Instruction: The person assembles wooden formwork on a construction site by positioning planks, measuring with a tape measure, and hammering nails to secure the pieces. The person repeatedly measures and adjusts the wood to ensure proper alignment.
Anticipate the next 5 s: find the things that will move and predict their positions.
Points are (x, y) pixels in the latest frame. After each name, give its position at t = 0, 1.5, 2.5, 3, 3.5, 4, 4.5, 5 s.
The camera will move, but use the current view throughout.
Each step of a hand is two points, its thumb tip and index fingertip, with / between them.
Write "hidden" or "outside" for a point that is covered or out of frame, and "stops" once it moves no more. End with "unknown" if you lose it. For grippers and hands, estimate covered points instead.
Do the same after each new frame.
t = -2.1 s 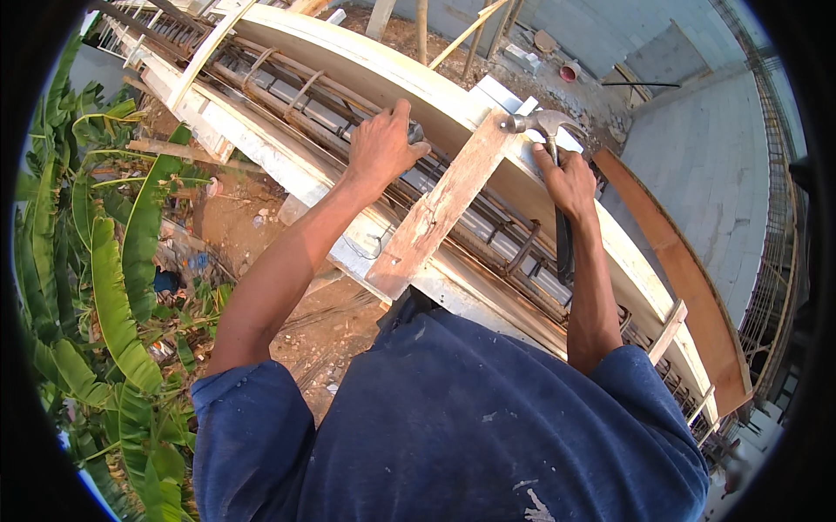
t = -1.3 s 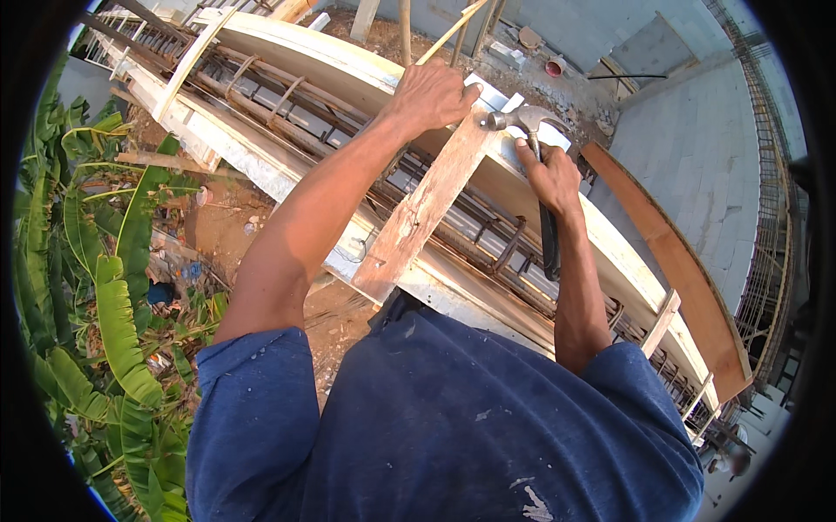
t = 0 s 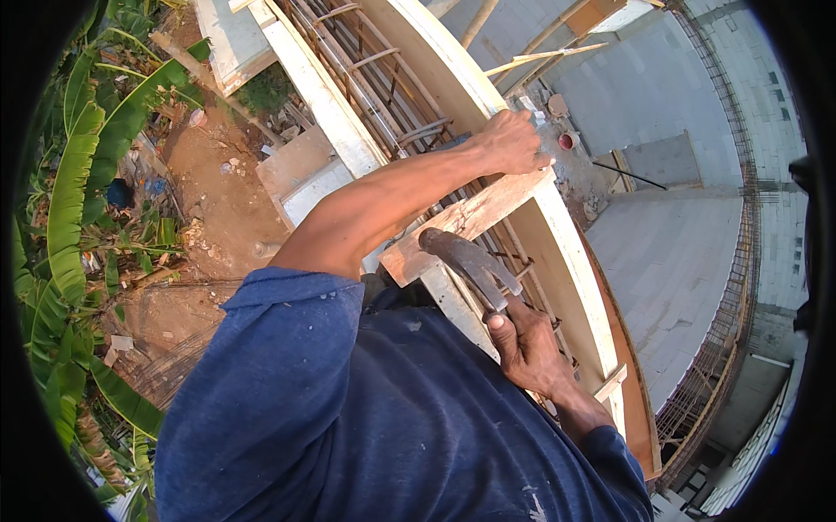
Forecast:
claw hammer with black grip: (494, 303) (485, 299) (542, 273) (565, 179) (443, 112) (303, 30) outside outside
blue and black tape measure: (460, 141) (460, 141) (463, 154) (479, 177) (376, 113) (252, 74) (181, 88) (190, 80)
left hand: (547, 163)/(512, 149) (549, 167)/(515, 152) (453, 167)/(448, 132) (496, 194)/(493, 169) (391, 69)/(400, 108) (266, 44)/(276, 70) (204, 70)/(198, 84) (214, 57)/(213, 72)
right hand: (491, 316)/(492, 311) (478, 317)/(489, 315) (522, 272)/(521, 295) (541, 177)/(523, 168) (418, 97)/(427, 116) (269, 48)/(280, 58) outside outside

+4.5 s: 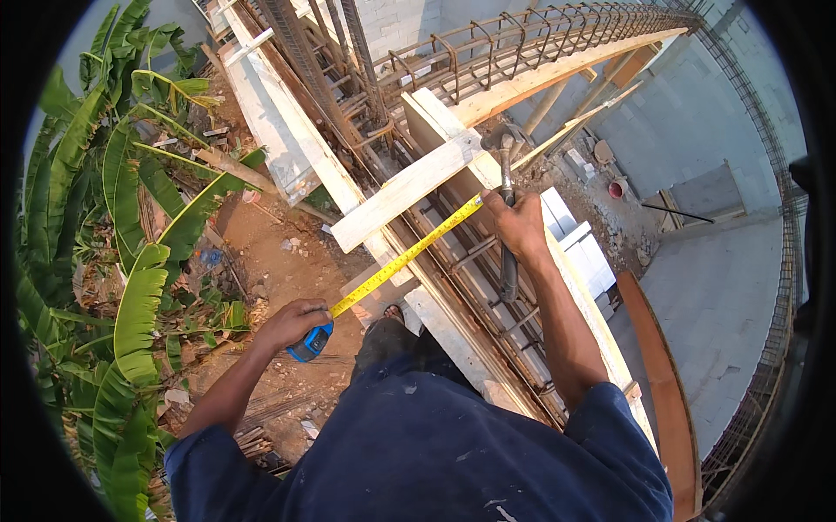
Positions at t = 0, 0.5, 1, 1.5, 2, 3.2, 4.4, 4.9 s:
claw hammer with black grip: (507, 198) (530, 189) (581, 230) (565, 241) (564, 245) (563, 238) stops
blue and black tape measure: (310, 338) (307, 310) (307, 308) (303, 311) (302, 315) (337, 348) hidden (485, 267)
left hand: (331, 317)/(324, 325) (326, 282)/(327, 293) (327, 283)/(330, 288) (328, 283)/(330, 295) (326, 288)/(327, 300) (357, 318)/(359, 327) (519, 307)/(502, 260) (489, 295)/(489, 279)
right hand: (486, 193)/(493, 215) (508, 178)/(517, 191) (566, 223)/(562, 229) (550, 234)/(558, 241) (549, 235)/(559, 242) stops

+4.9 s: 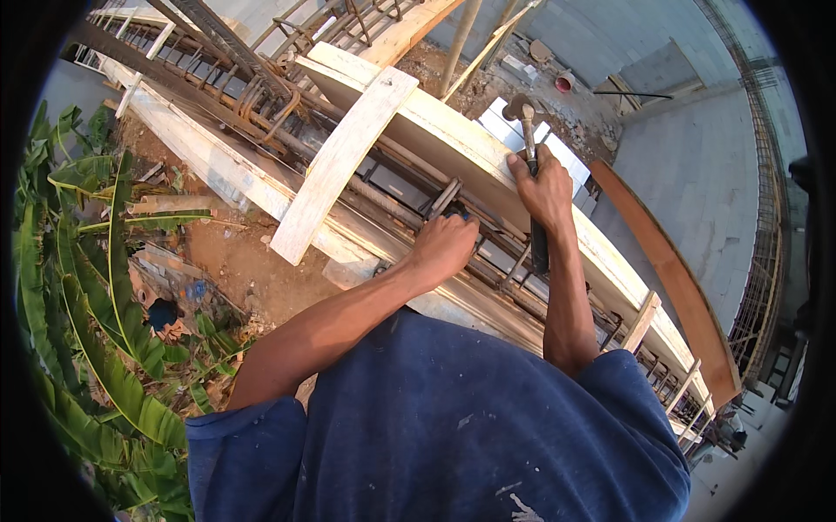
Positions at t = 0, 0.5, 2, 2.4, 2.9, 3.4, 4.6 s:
claw hammer with black grip: (532, 161) (532, 161) (409, 200) (347, 221) (333, 214) (328, 222) (566, 283)
left hand: (471, 245)/(465, 227) (486, 233)/(502, 206) (300, 202)/(272, 169) (309, 207)/(273, 168) (311, 211)/(272, 170) (314, 208)/(273, 167) (423, 238)/(422, 234)
right hand: (511, 159)/(526, 168) (512, 159)/(527, 167) (405, 218)/(412, 211) (348, 244)/(358, 222) (332, 230)/(358, 220) (329, 227)/(356, 216) (551, 295)/(547, 301)

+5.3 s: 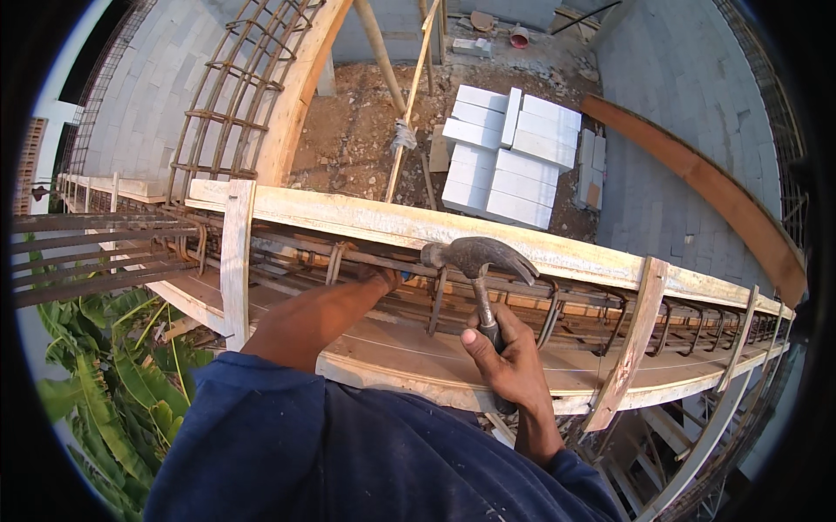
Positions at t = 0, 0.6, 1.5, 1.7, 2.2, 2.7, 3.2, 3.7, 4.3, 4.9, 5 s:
claw hammer with black grip: (486, 313) (489, 309) (483, 317) (485, 312) (493, 310) (333, 316) (271, 351) (297, 359) (287, 185) (324, 180) (312, 186)
blue and black tape measure: hidden (410, 283) (417, 295) (413, 291) (394, 314) (316, 368) (282, 383) (330, 406) (296, 408) (285, 393) (281, 393)
left hand: (401, 283)/(404, 275) (404, 285)/(411, 275) (393, 308)/(397, 289) (389, 305)/(392, 283) (369, 343)/(365, 301) (328, 394)/(287, 356) (282, 408)/(249, 336) (323, 415)/(316, 370) (286, 380)/(297, 376) (277, 361)/(288, 362) (274, 359)/(286, 358)
right hand: (461, 332)/(474, 331) (467, 328)/(476, 330) (464, 332)/(471, 336) (465, 327)/(471, 330) (455, 331)/(467, 330) (351, 358)/(333, 316) (323, 402)/(290, 342) (308, 388)/(299, 355) (271, 205)/(286, 193) (305, 196)/(319, 184) (292, 203)/(305, 191)

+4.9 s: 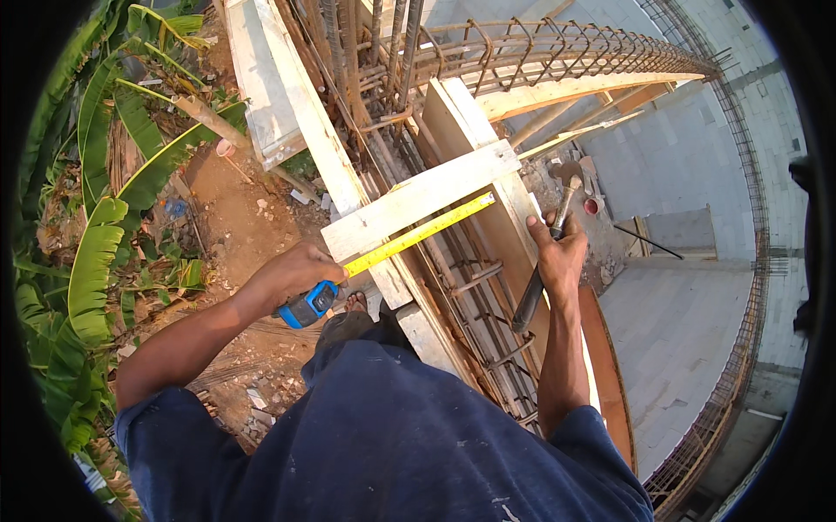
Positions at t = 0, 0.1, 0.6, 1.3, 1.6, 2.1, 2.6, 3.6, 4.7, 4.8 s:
claw hammer with black grip: (555, 231) (551, 226) (503, 223) (566, 250) (586, 263) (559, 267) (556, 267) stops
blue and black tape measure: (308, 304) (307, 301) (312, 301) (295, 311) (295, 309) (290, 312) (291, 315) (302, 360) hidden hidden
left hand: (342, 275)/(339, 282) (344, 272)/(343, 277) (346, 272)/(344, 282) (327, 281)/(327, 289) (326, 280)/(325, 292) (322, 284)/(324, 296) (320, 286)/(320, 299) (342, 335)/(341, 335) (503, 311)/(514, 286) (508, 310)/(517, 283)
right hand: (532, 220)/(545, 225) (523, 213)/(538, 219) (474, 207)/(488, 221) (549, 225)/(549, 244) (578, 235)/(567, 243) (547, 246)/(546, 257) (546, 245)/(552, 258) (545, 243)/(548, 251) stops

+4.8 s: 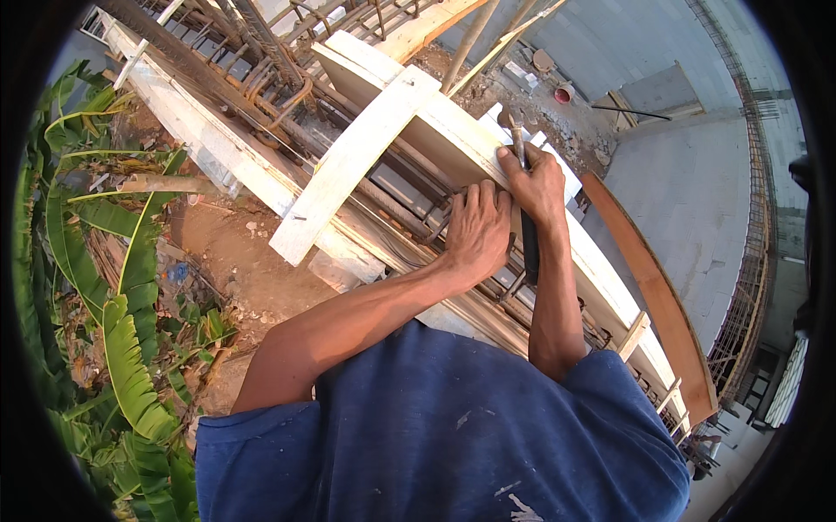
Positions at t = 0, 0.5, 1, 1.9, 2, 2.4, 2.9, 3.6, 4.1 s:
claw hammer with black grip: (524, 167) (524, 167) (531, 166) (532, 245) (487, 231) (392, 226) (737, 186) (372, 223) (399, 178)
left hand: (497, 234)/(494, 204) (504, 241)/(498, 203) (505, 152)/(492, 140) (505, 150)/(497, 148) (506, 145)/(499, 147) (509, 146)/(500, 147) stops
right hand: (501, 151)/(510, 162) (502, 152)/(512, 163) (512, 149)/(520, 156) (502, 269)/(508, 270) (474, 282)/(484, 273) (401, 281)/(414, 253) (586, 326)/(504, 252) (378, 253)/(420, 246) (423, 247)/(448, 251)

